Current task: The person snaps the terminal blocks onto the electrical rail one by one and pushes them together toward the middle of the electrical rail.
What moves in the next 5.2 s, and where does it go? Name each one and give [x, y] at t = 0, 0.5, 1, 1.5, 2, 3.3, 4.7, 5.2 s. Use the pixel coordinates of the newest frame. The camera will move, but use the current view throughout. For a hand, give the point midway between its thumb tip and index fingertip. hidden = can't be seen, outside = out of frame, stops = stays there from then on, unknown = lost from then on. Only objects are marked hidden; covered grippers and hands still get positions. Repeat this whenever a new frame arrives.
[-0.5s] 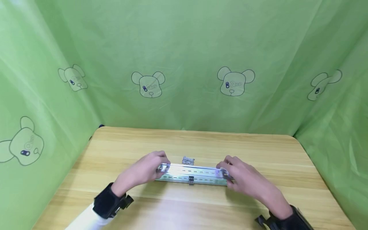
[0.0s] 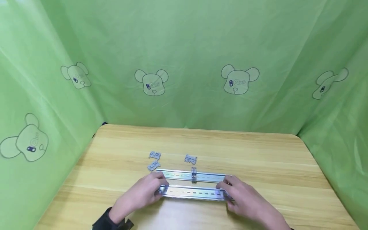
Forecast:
silver slotted metal rail: [193, 193] [194, 200] [195, 200] [194, 199] [195, 199] [196, 200] [200, 200] [199, 199]
gray terminal block: [154, 166] [154, 166] [154, 166] [154, 166] [154, 166] [151, 167] [193, 146] [223, 162]
right hand: [230, 193] [228, 200] [229, 200] [223, 191] [178, 163] [163, 165] [201, 146] [230, 162]

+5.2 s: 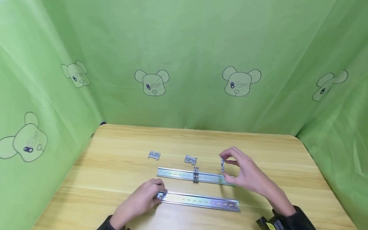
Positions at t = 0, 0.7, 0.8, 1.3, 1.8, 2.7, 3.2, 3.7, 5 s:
gray terminal block: [223, 165] [246, 196] [247, 198] [242, 203] [239, 204] [222, 202] [212, 200] [201, 199] [194, 199]
right hand: [230, 165] [254, 195] [253, 197] [249, 203] [248, 204] [230, 201] [220, 200] [210, 199] [203, 195]

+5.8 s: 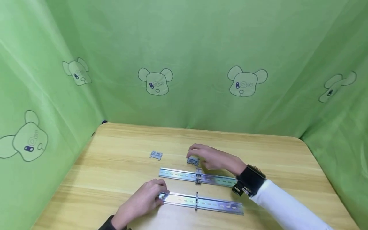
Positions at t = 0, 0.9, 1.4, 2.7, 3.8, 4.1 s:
gray terminal block: [193, 161] [194, 162] [199, 159] [246, 188] [246, 207] [246, 208]
right hand: [206, 159] [204, 160] [209, 159] [252, 188] [253, 208] [253, 208]

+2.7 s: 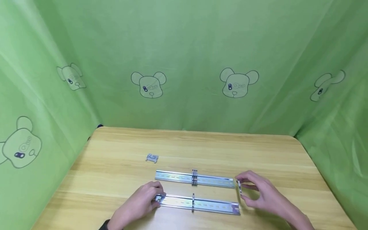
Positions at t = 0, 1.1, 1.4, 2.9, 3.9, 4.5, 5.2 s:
gray terminal block: [240, 188] [241, 207] [240, 207] [220, 205] [203, 203] [198, 202] [197, 203]
right hand: [246, 188] [248, 208] [248, 208] [227, 204] [210, 202] [205, 201] [208, 191]

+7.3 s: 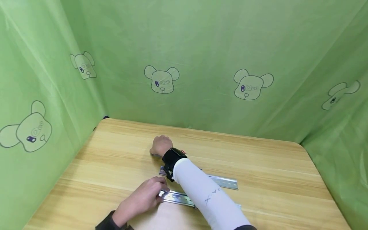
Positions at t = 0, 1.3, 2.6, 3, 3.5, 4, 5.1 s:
silver slotted metal rail: [193, 202] [201, 202] stops
gray terminal block: hidden [175, 147] [225, 177] [238, 189] [245, 205] [244, 208] [225, 204]
right hand: [166, 150] [185, 150] [234, 177] [247, 190] [253, 206] [252, 208] [232, 204]

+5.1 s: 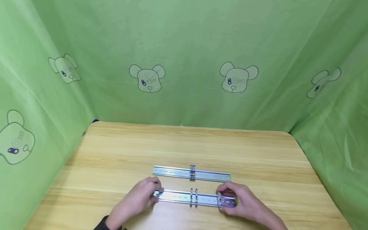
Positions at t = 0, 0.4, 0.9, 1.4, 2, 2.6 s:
gray terminal block: [219, 199] [211, 198] [200, 197] [194, 197] stops
right hand: [227, 199] [218, 198] [208, 198] [202, 197] [199, 196] [196, 196]

